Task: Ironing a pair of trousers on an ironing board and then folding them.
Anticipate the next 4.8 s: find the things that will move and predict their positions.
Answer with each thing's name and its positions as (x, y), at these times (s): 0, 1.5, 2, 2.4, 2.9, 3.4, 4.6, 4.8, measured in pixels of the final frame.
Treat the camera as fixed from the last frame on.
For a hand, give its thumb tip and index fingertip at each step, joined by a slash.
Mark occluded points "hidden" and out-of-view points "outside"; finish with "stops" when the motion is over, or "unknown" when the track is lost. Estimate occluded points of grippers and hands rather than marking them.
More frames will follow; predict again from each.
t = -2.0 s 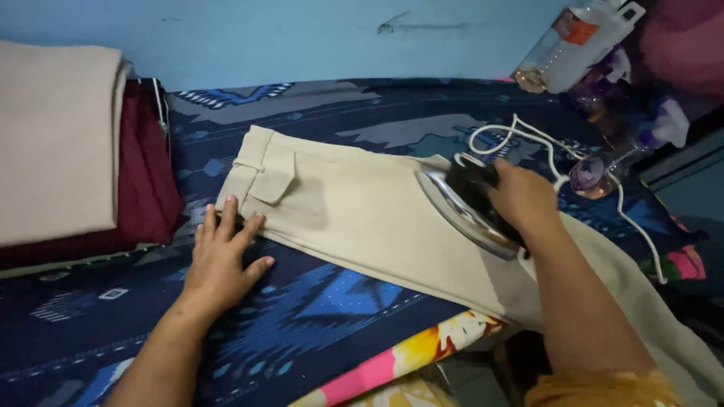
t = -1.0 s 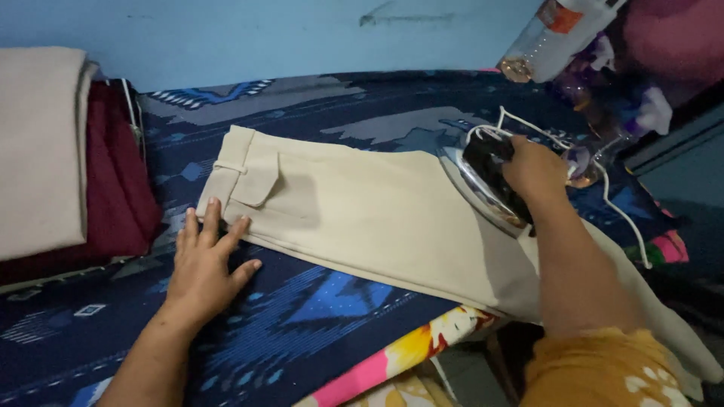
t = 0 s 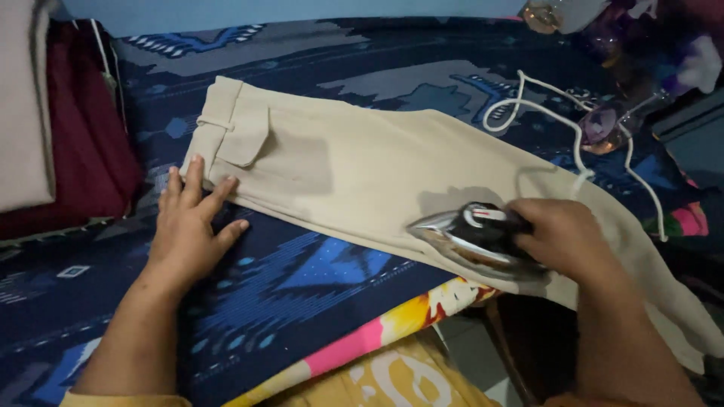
black and chrome clothes iron: (477, 241) (356, 190) (476, 251) (485, 194) (451, 169) (429, 146) (499, 157) (488, 130)
left hand: (244, 225)/(232, 181) (233, 215)/(226, 178) (230, 220)/(224, 180) (236, 222)/(229, 184) (380, 257)/(385, 243) (366, 254)/(379, 234) (330, 225)/(339, 213) (330, 223)/(338, 212)
right hand: (527, 241)/(512, 214) (389, 177)/(374, 154) (518, 242)/(499, 217) (515, 184)/(510, 167) (478, 156)/(476, 145) (459, 136)/(458, 123) (528, 147)/(534, 138) (515, 118)/(517, 106)

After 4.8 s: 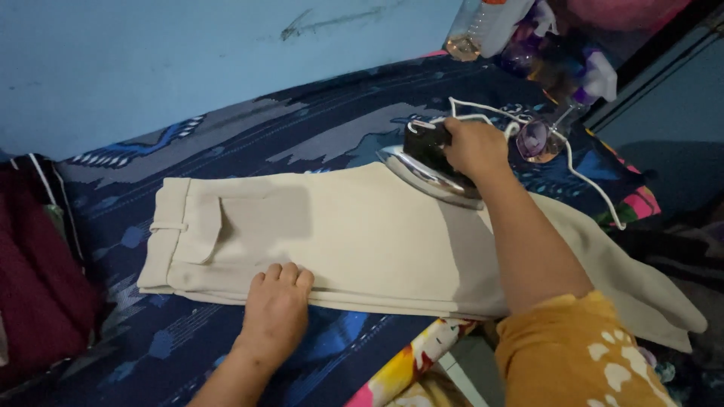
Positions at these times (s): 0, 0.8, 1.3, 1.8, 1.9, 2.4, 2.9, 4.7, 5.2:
black and chrome clothes iron: (432, 164) (428, 122) (459, 70) (458, 81) (457, 87) (468, 98) (462, 94) stops
beige trousers: (385, 240) (385, 240) (385, 240) (385, 240) (385, 240) (385, 240) (401, 237) (337, 239) (321, 234)
left hand: (300, 293)/(305, 279) (298, 298)/(300, 286) (296, 298)/(299, 285) (305, 286)/(309, 276) (304, 286)/(309, 276) (297, 286)/(304, 275) (290, 287)/(294, 275) (140, 211)/(178, 204) (209, 254)/(212, 214)
right hand: (454, 147)/(454, 135) (450, 111)/(451, 99) (470, 81)/(487, 85) (470, 102)/(492, 96) (471, 104)/(492, 100) (464, 128)/(501, 120) (530, 282)/(546, 265) (440, 206)/(441, 182) (412, 280)/(405, 241)

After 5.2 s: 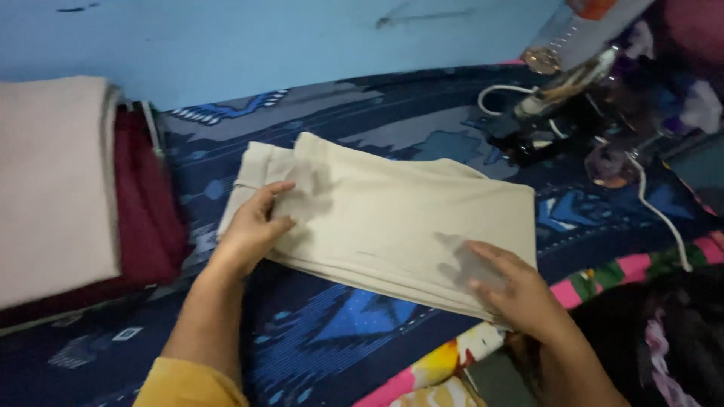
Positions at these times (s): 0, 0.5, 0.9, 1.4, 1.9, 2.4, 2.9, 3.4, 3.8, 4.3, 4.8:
beige trousers: (390, 226) (395, 230) (392, 229) (399, 233) (405, 239) (401, 238) stops
left hand: (287, 224)/(293, 188) (261, 229)/(282, 190) (288, 236)/(285, 192) (287, 249)/(302, 203) (309, 215)/(292, 173) (307, 174)/(285, 150) (302, 176)/(280, 156) (309, 176)/(297, 135) (287, 171)/(268, 141) (286, 174)/(278, 141) (311, 150)/(303, 145)
right hand: (472, 289)/(471, 249) (484, 312)/(482, 276) (524, 340)/(526, 305) (567, 342)/(552, 317) (538, 208)/(542, 210) (514, 205)/(522, 199) (507, 208)/(513, 203) (516, 207)/(520, 200) (526, 198)/(528, 196) (533, 194)/(532, 193) (535, 194)/(529, 194)

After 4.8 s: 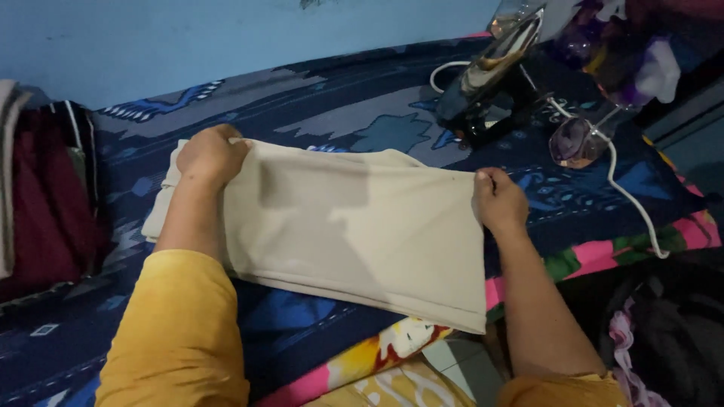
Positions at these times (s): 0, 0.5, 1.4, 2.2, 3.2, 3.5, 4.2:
black and chrome clothes iron: (491, 84) (491, 84) (491, 84) (460, 77) (274, 147) (353, 184) (353, 188)
beige trousers: (339, 231) (335, 228) (325, 223) (314, 229) stops
left hand: (241, 143)/(236, 139) (229, 143)/(206, 140) (238, 146)/(224, 131) (228, 140)/(223, 125) (230, 140)/(221, 135) (233, 141)/(224, 136) (226, 137)/(221, 136)
right hand: (482, 176)/(480, 176) (480, 178)/(482, 179) (412, 226)/(424, 178) (482, 109)/(500, 88) (318, 133)/(323, 111) (399, 169)/(405, 150) (400, 174)/(406, 161)

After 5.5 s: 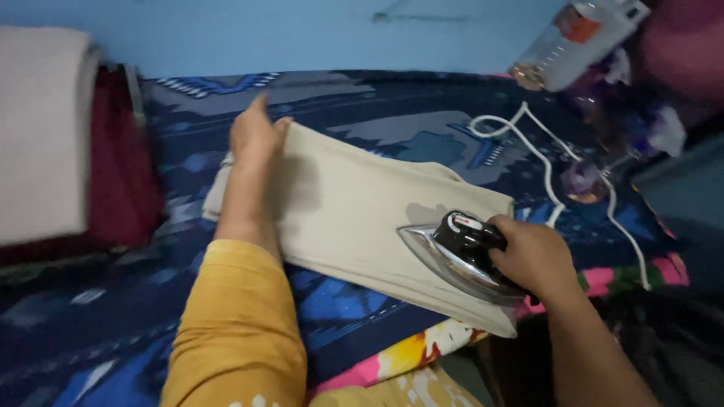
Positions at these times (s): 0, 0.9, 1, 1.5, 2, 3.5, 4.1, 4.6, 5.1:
black and chrome clothes iron: (464, 257) (306, 216) (313, 213) (343, 181) (353, 172) (371, 218) (418, 193) (407, 209) (475, 236)
left hand: (284, 123)/(265, 99) (214, 208)/(211, 200) (227, 216)/(223, 208) (253, 235)/(257, 221) (246, 231)/(251, 219) (245, 225)/(251, 219) (243, 228)/(251, 220) (248, 236)/(254, 225) (262, 247)/(256, 221)
right hand: (499, 254)/(493, 227) (339, 203)/(325, 176) (346, 204)/(330, 175) (372, 168)/(371, 147) (378, 154)/(379, 140) (398, 200)/(394, 181) (446, 181)/(448, 169) (429, 192)/(427, 178) (507, 231)/(513, 215)

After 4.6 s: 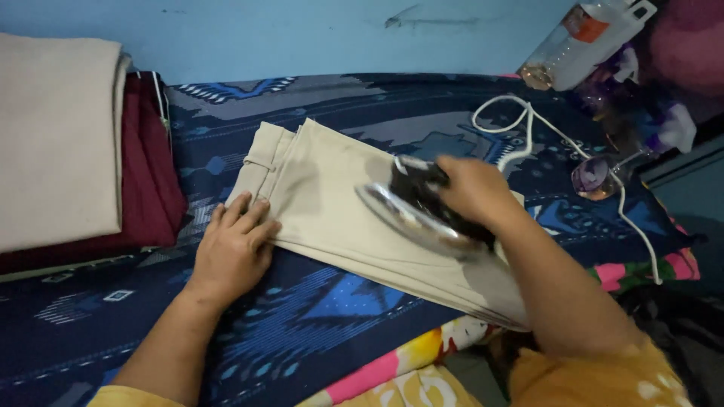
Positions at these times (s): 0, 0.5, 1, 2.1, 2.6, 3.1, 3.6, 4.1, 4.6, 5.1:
black and chrome clothes iron: (424, 208) (495, 234) (489, 225) (533, 238) (579, 245) (513, 148) (550, 122) (535, 119) (540, 132) (540, 132)
beige trousers: (373, 226) (373, 226) (373, 226) (373, 226) (373, 226) (373, 226) (373, 226) (373, 226) (373, 226) (390, 227)
left hand: (271, 236)/(277, 226) (285, 247)/(278, 221) (392, 225)/(376, 190) (384, 235)/(368, 195) (385, 237)/(367, 196) (382, 241)/(367, 197) (381, 239)/(368, 196) (384, 238)/(367, 196) (387, 237)/(369, 200) (427, 303)/(430, 251)
right hand: (447, 192)/(444, 178) (523, 230)/(528, 214) (517, 217)/(514, 203) (562, 237)/(570, 218) (606, 248)/(620, 235) (526, 148)/(534, 143) (557, 139)/(579, 135) (534, 146)/(548, 133) (527, 191)/(552, 181) (513, 308)/(525, 276)

